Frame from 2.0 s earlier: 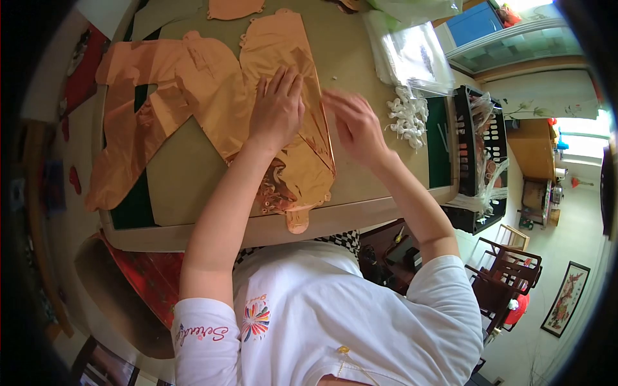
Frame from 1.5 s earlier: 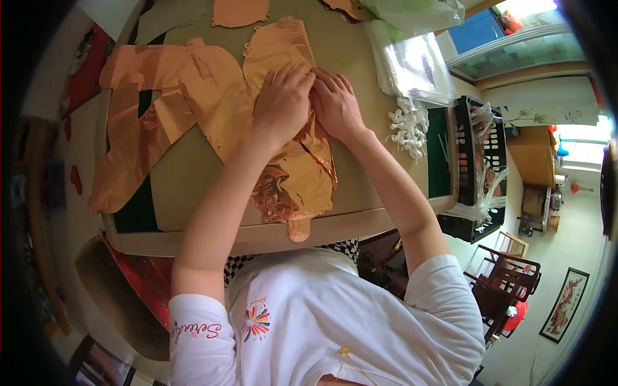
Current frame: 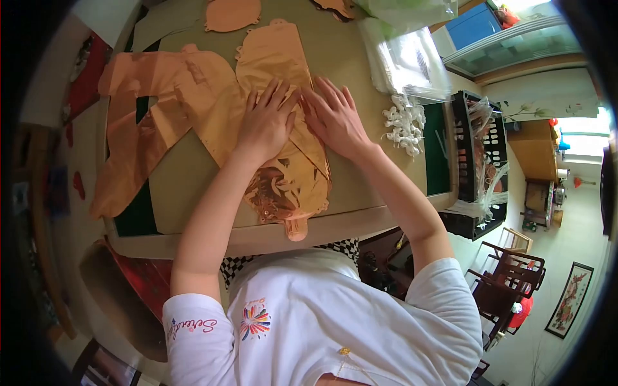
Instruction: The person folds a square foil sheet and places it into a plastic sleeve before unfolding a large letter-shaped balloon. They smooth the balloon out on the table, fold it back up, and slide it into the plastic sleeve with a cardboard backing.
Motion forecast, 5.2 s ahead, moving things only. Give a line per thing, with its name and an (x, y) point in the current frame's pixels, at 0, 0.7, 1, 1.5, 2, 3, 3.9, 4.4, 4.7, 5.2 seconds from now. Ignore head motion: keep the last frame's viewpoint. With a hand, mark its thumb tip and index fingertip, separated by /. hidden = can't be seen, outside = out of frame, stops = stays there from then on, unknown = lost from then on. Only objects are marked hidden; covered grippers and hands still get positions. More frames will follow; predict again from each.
rose-gold V-shaped foil balloon: (272, 133) (270, 134) (260, 133) (258, 135) (256, 138) (274, 134) (283, 136) stops
left hand: (291, 113)/(296, 89) (290, 109)/(292, 86) (212, 103)/(195, 91) (208, 108)/(209, 106) (178, 119)/(185, 116) (207, 40)/(216, 42) (269, 115)/(257, 89) (271, 99)/(258, 73) (273, 100)/(262, 76) (285, 111)/(275, 84)
right hand: (309, 116)/(306, 88) (296, 95)/(291, 75) stops

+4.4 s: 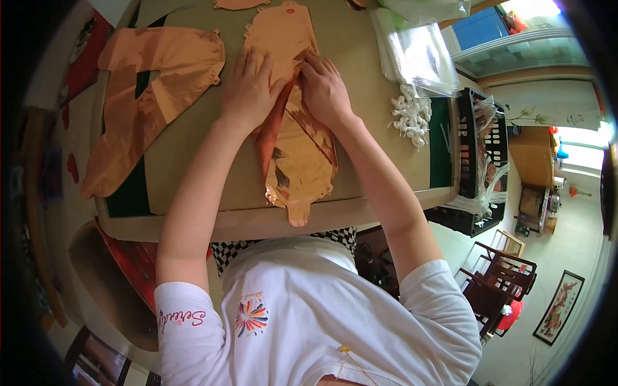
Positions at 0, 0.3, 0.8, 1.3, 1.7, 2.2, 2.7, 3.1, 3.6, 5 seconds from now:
left hand: (279, 78)/(266, 51) (281, 80)/(271, 54) (293, 91)/(284, 63) (292, 92)/(285, 64) (276, 80)/(265, 56) stops
right hand: (302, 77)/(299, 63) (302, 77)/(298, 61) (305, 77)/(298, 58) (333, 56)/(334, 37) (293, 63)/(294, 43) (284, 70)/(287, 50) (317, 86)/(312, 70) (310, 86)/(309, 67) (314, 76)/(314, 58) (286, 62)/(285, 42)

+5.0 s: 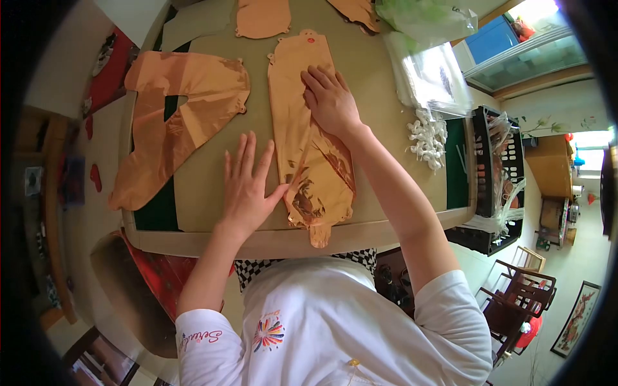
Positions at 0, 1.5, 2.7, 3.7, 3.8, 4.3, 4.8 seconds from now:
gray cardboard backing card: (195, 24) (195, 24) (195, 24) (195, 24) (195, 24) (203, 19) (207, 15)
left hand: (280, 180)/(271, 141) (283, 189)/(269, 144) (308, 126)/(289, 97) (219, 53)/(218, 36) (198, 49)/(203, 34) (186, 38)/(193, 30) (174, 9)/(178, 4)
right hand: (307, 91)/(305, 72) (308, 91)/(306, 75) (338, 101)/(318, 89) (380, 128)/(368, 119) stops

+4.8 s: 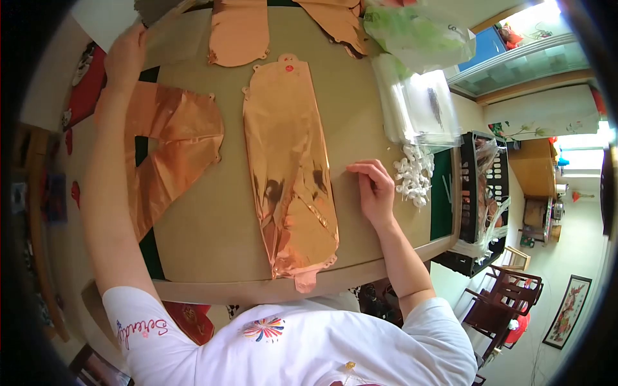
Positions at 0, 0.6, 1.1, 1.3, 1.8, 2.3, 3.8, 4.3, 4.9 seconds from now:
rose-gold V-shaped foil balloon: (291, 174) (291, 174) (291, 174) (291, 174) (291, 174) (285, 124) (297, 211) (300, 213) (301, 214)
gray cardboard backing card: (176, 37) (289, 186) (292, 200) (293, 199) (293, 200) (296, 200) (337, 214) (341, 221) (342, 196)
left hand: (138, 35)/(142, 27) (290, 249)/(289, 224) (290, 216)/(288, 194) (288, 216)/(290, 193) (287, 215)/(290, 191) (286, 215)/(291, 191) (246, 192)/(243, 167) (294, 190)/(277, 156) (293, 192)/(277, 159)
right hand: (363, 172)/(351, 168) (340, 177)/(346, 146) (319, 193)/(318, 168) (321, 192)/(319, 168) (321, 191)/(318, 168) (301, 106)/(306, 112) (307, 181)/(296, 162) (305, 181)/(297, 162) (347, 182)/(346, 162)

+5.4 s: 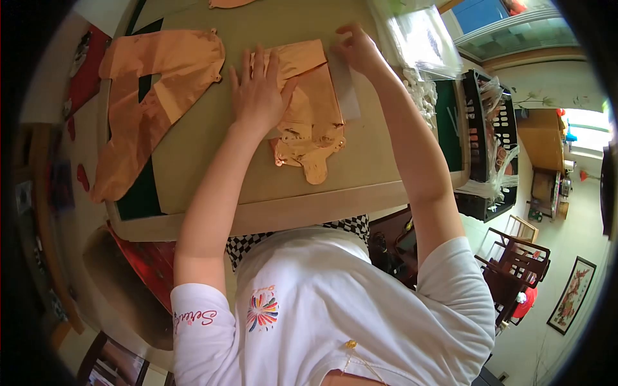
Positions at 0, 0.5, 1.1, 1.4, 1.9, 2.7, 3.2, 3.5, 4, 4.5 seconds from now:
rose-gold V-shaped foil balloon: (301, 108) (299, 102) (292, 74) (290, 80) (290, 80) (290, 81) (289, 72) (289, 73) (292, 68) (311, 139)
gray cardboard backing card: (344, 82) (394, 150) (309, 139) (309, 143) (307, 153) (306, 150) (301, 149) (301, 149) (301, 150) (309, 181)
left hand: (294, 80)/(272, 52) (310, 136)/(316, 107) (305, 165)/(307, 143) (286, 180)/(291, 168) (236, 59)/(235, 49) (254, 53)/(252, 57) (264, 67)/(262, 70) (264, 79)/(261, 78) (266, 80)/(266, 73) (269, 143)/(278, 136)
right hand: (336, 43)/(339, 36) (444, 122)/(443, 106) (352, 104)/(351, 86) (322, 142)/(312, 116) (332, 151)/(314, 135) (330, 149)/(313, 132) (312, 155)/(300, 131) (312, 154)/(300, 130) (311, 156)/(300, 131) (313, 157)/(300, 136)

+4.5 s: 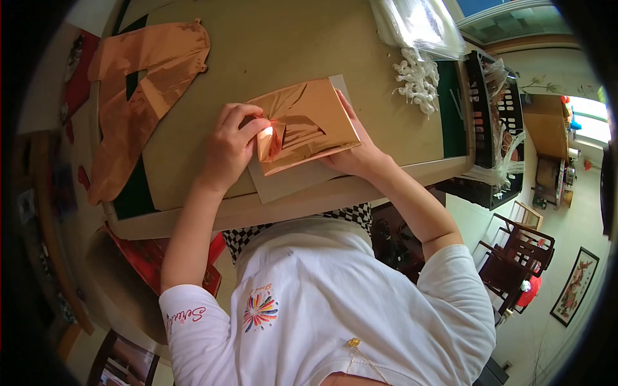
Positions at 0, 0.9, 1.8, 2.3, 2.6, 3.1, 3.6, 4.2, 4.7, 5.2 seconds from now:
rose-gold V-shaped foil balloon: (302, 125) (299, 129) (303, 128) (295, 112) (289, 114) (293, 111) (289, 111) (292, 108) (287, 108) hidden
gray cardboard backing card: (303, 170) (303, 174) (305, 170) (304, 156) (298, 162) (298, 157) (298, 156) (306, 156) stops
left hand: (258, 132)/(266, 124) (239, 118)/(252, 110) (320, 133)/(311, 91) (309, 117)/(303, 81) (243, 124)/(234, 92) (286, 92)/(280, 63) (292, 111)/(275, 75) (291, 117)/(260, 80) (291, 118)/(259, 80) unknown
right hand: (306, 144)/(291, 123) (324, 107)/(315, 87) (342, 89)/(344, 84) (312, 82)/(305, 67) (306, 95)/(301, 66) (312, 98)/(305, 69) (288, 99)/(285, 71) (317, 89)/(319, 60) (310, 126)/(299, 98) (365, 96)/(360, 76)

